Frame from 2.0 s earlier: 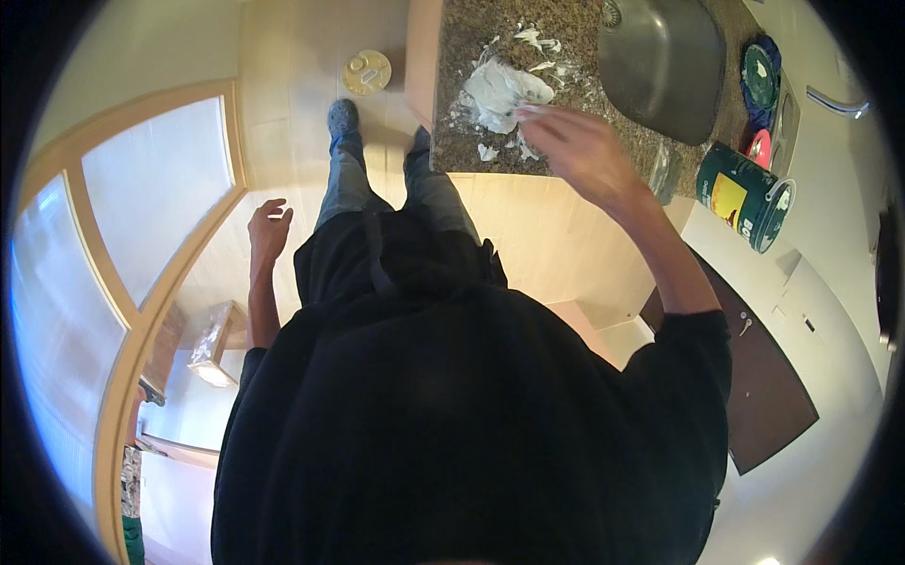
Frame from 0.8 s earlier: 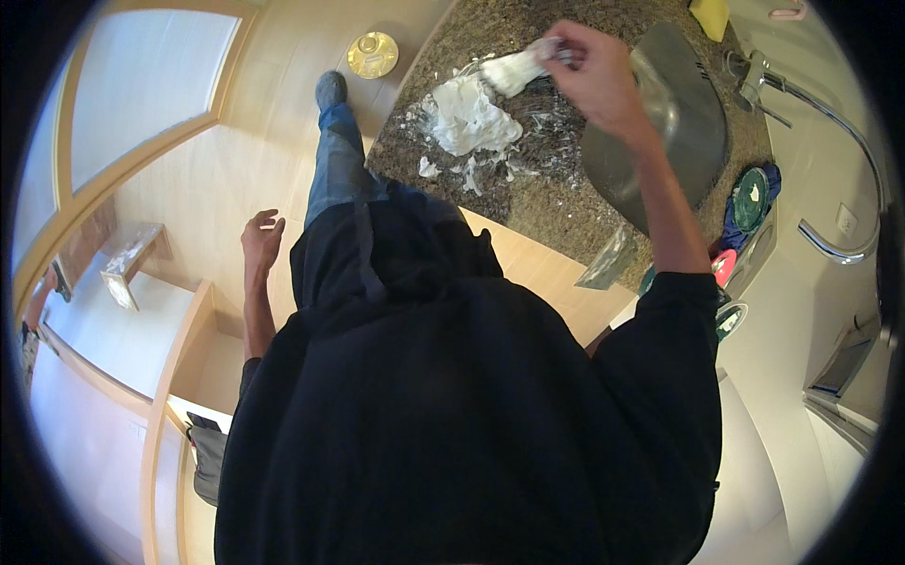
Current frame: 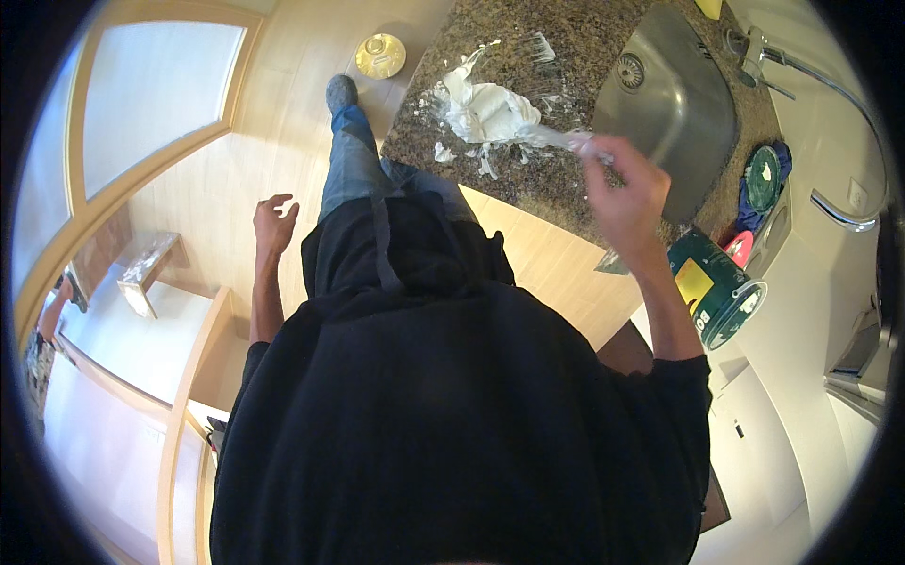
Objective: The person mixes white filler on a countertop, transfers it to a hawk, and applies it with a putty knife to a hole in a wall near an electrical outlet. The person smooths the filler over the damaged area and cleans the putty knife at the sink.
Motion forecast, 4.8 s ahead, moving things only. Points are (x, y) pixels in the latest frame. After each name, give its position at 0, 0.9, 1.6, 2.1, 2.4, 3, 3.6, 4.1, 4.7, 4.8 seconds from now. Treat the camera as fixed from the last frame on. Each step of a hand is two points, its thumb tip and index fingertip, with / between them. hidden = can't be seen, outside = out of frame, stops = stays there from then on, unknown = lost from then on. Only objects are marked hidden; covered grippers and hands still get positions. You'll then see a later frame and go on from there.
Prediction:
small putty knife: (552, 137) (529, 127) (454, 184) (445, 159) (513, 131) (469, 150) (530, 102) (486, 141) (489, 94) (497, 115)
left hand: (296, 204)/(289, 195) (288, 204)/(281, 193) (253, 126)/(253, 114) (253, 54)/(261, 41) (252, 46)/(260, 34) (250, 56)/(257, 45) (242, 67)/(247, 55) (241, 72)/(246, 58) (252, 173)/(246, 162) (277, 210)/(269, 199)
right hand: (582, 157)/(585, 140) (546, 161)/(529, 138) (457, 209)/(468, 195) (441, 172)/(452, 173) (501, 154)/(523, 142) (458, 177)/(468, 148) (516, 141)/(533, 122) (491, 166)/(495, 146) (492, 124)/(488, 108) (494, 148)/(491, 134)

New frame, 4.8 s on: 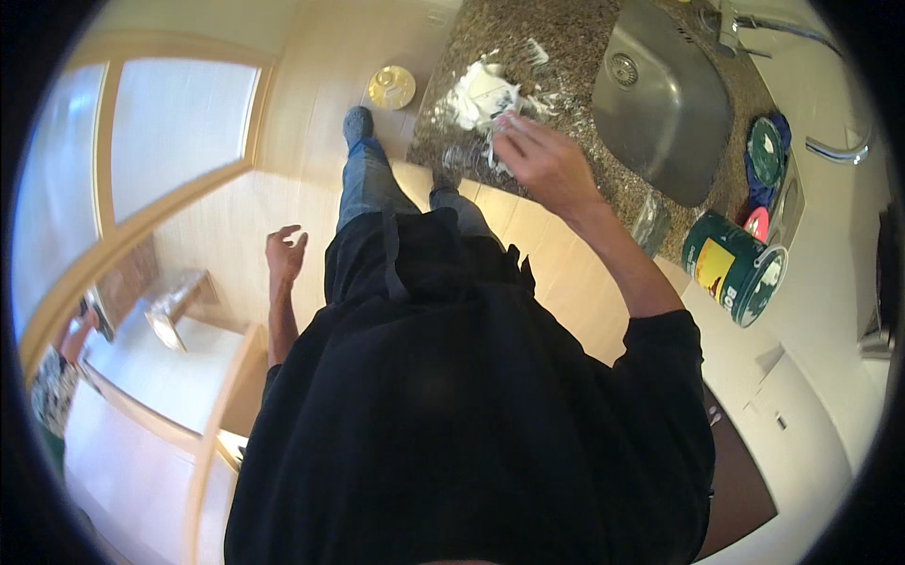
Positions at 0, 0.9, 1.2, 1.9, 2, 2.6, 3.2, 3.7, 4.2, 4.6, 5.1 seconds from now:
small putty knife: (505, 116) (474, 86) (470, 72) (506, 119) (509, 91) (510, 118) (553, 142) (530, 101) (523, 150) (521, 175) (495, 142)
left hand: (305, 235)/(297, 226) (359, 315)/(350, 311) (368, 301)/(358, 297) (380, 301)/(371, 297) (376, 299)/(367, 295) (374, 308)/(365, 304) (352, 282)/(342, 276) (313, 266)/(304, 258) (331, 273)/(322, 264) (313, 250)/(306, 240) (285, 221)/(280, 210)
right hand: (506, 146)/(501, 133) (486, 79)/(475, 78) (478, 57)/(461, 51) (545, 110)/(535, 112) (543, 70)/(526, 69) (542, 131)/(537, 129) (577, 159)/(582, 153) (544, 116)/(551, 109) (534, 178)/(532, 173) (532, 180)/(543, 185) (508, 165)/(508, 161)

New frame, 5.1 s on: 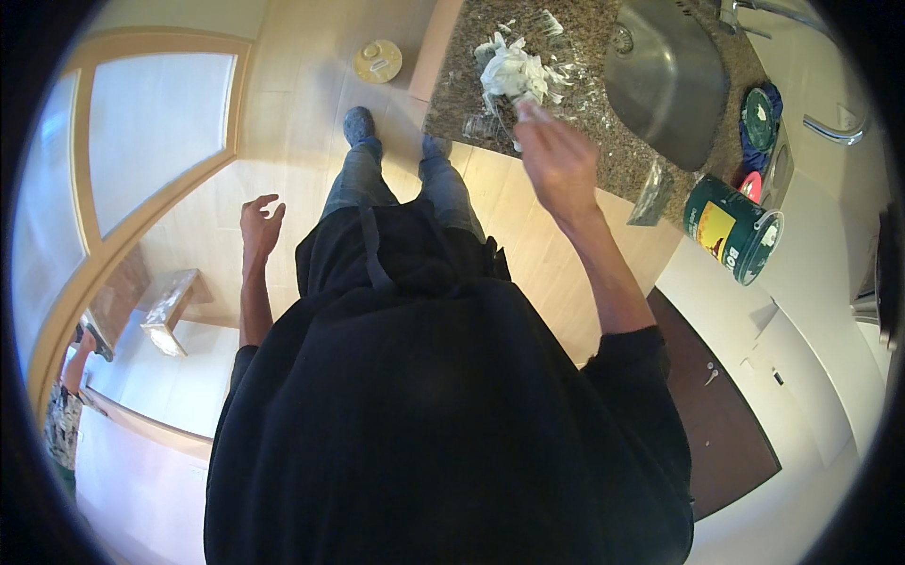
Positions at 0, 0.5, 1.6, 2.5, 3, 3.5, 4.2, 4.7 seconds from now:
small putty knife: (515, 112) (577, 86) (547, 92) (490, 48) (543, 96) (564, 104) (557, 114) (537, 163)
left hand: (282, 206)/(275, 196) (309, 222)/(300, 212) (365, 253)/(354, 248) (371, 276)/(360, 272) (368, 260)/(356, 255) (364, 252)/(352, 245) (334, 238)/(324, 232) (273, 164)/(267, 154)
right hand: (528, 134)/(529, 130) (594, 97)/(595, 79) (565, 116)/(550, 96) (519, 44)/(501, 35) (569, 115)/(555, 103) (597, 116)/(593, 101) (568, 122)/(570, 110) (547, 175)/(548, 168)

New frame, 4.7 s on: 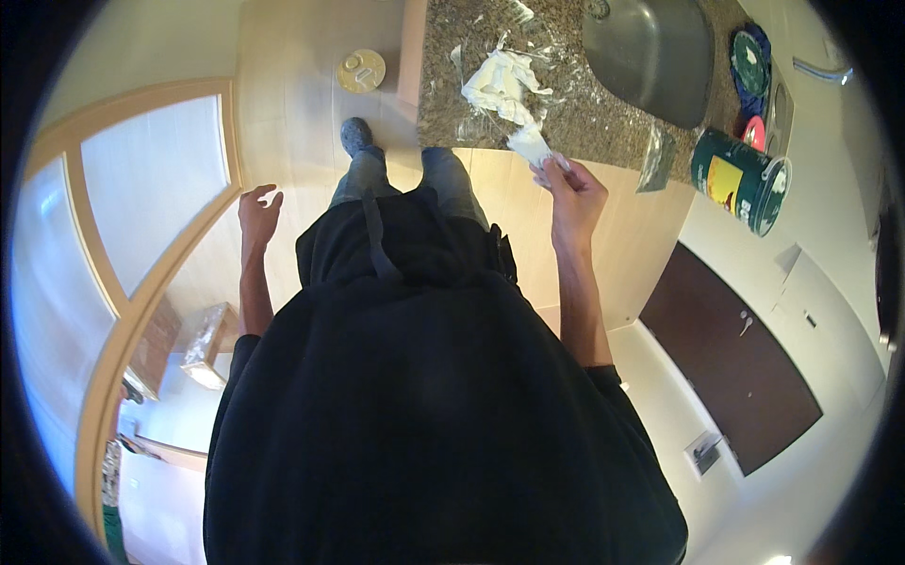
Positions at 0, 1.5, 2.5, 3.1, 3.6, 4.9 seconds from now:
small putty knife: (536, 150) (513, 68) (561, 107) (515, 88) (538, 63) (506, 103)
left hand: (281, 195)/(272, 186) (434, 290)/(424, 290) (410, 271)/(402, 270) (373, 270)/(363, 267) (410, 275)/(399, 273) (619, 172)/(598, 154)
right hand: (547, 160)/(548, 153) (530, 65)/(522, 50) (578, 107)/(575, 99) (524, 109)/(521, 95) (544, 57)/(541, 49) (535, 111)/(514, 115)

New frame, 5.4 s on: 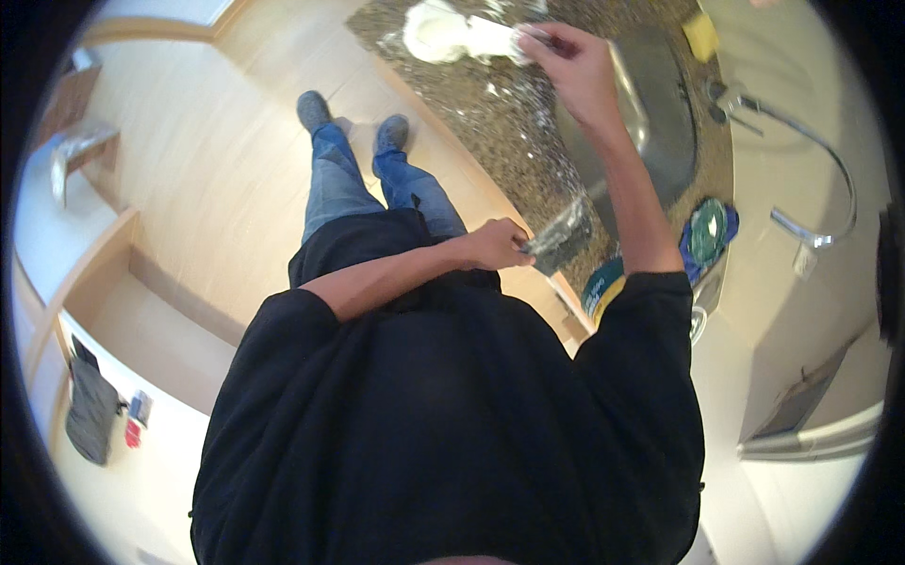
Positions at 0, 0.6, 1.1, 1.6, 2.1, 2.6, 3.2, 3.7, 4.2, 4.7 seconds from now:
small putty knife: (502, 41) (511, 52) (471, 54) (479, 71) (455, 85) (471, 89) (501, 43) (479, 91) (488, 101) (479, 55)
wide rectangular metal scraper (hawk): (560, 237) (508, 237) (262, 72) (320, 3) (367, 0) outside (444, 2) (447, 11) (444, 8) (433, 0)
left hand: (529, 261)/(516, 252) (462, 246)/(460, 236) (251, 51)/(266, 57) outside outside outside outside (428, 15)/(435, 13) (408, 13)/(409, 14) (394, 10)/(402, 19)
right hand: (519, 38)/(523, 33) (530, 62)/(531, 53) (479, 57)/(483, 55) (492, 73)/(496, 70) (469, 97)/(476, 96) (485, 105)/(496, 105) (499, 52)/(511, 42) (482, 112)/(495, 95) (502, 111)/(508, 109) (471, 76)/(481, 53)

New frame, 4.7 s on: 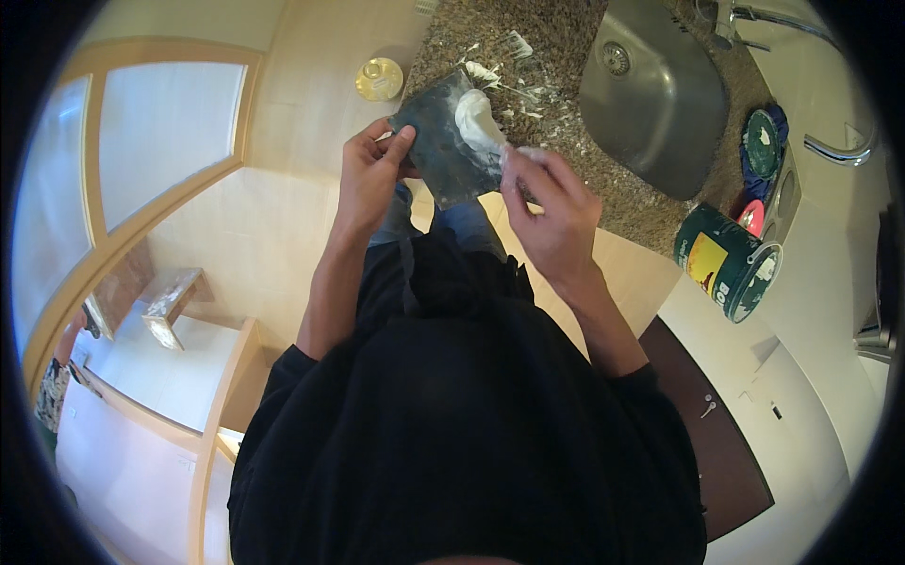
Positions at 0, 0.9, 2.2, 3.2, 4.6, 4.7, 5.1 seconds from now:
small putty knife: (509, 151) (573, 199) (474, 79) (471, 151) (589, 172) (592, 176) (612, 161)
wide rectangular metal scraper (hawk): (450, 138) (454, 159) (413, 184) (438, 186) (443, 209) (455, 218) (463, 239)
left hand: (412, 128)/(422, 125) (407, 131)/(420, 130) (375, 182)/(376, 179) (393, 166)/(398, 174) (382, 208)/(390, 194) (394, 215)/(404, 199) (397, 247)/(403, 220)
right hand: (512, 171)/(510, 152) (582, 212)/(583, 205) (486, 69)/(484, 64) (525, 162)/(512, 151) (617, 194)/(623, 196) (619, 196)/(630, 197) (635, 183)/(651, 181)

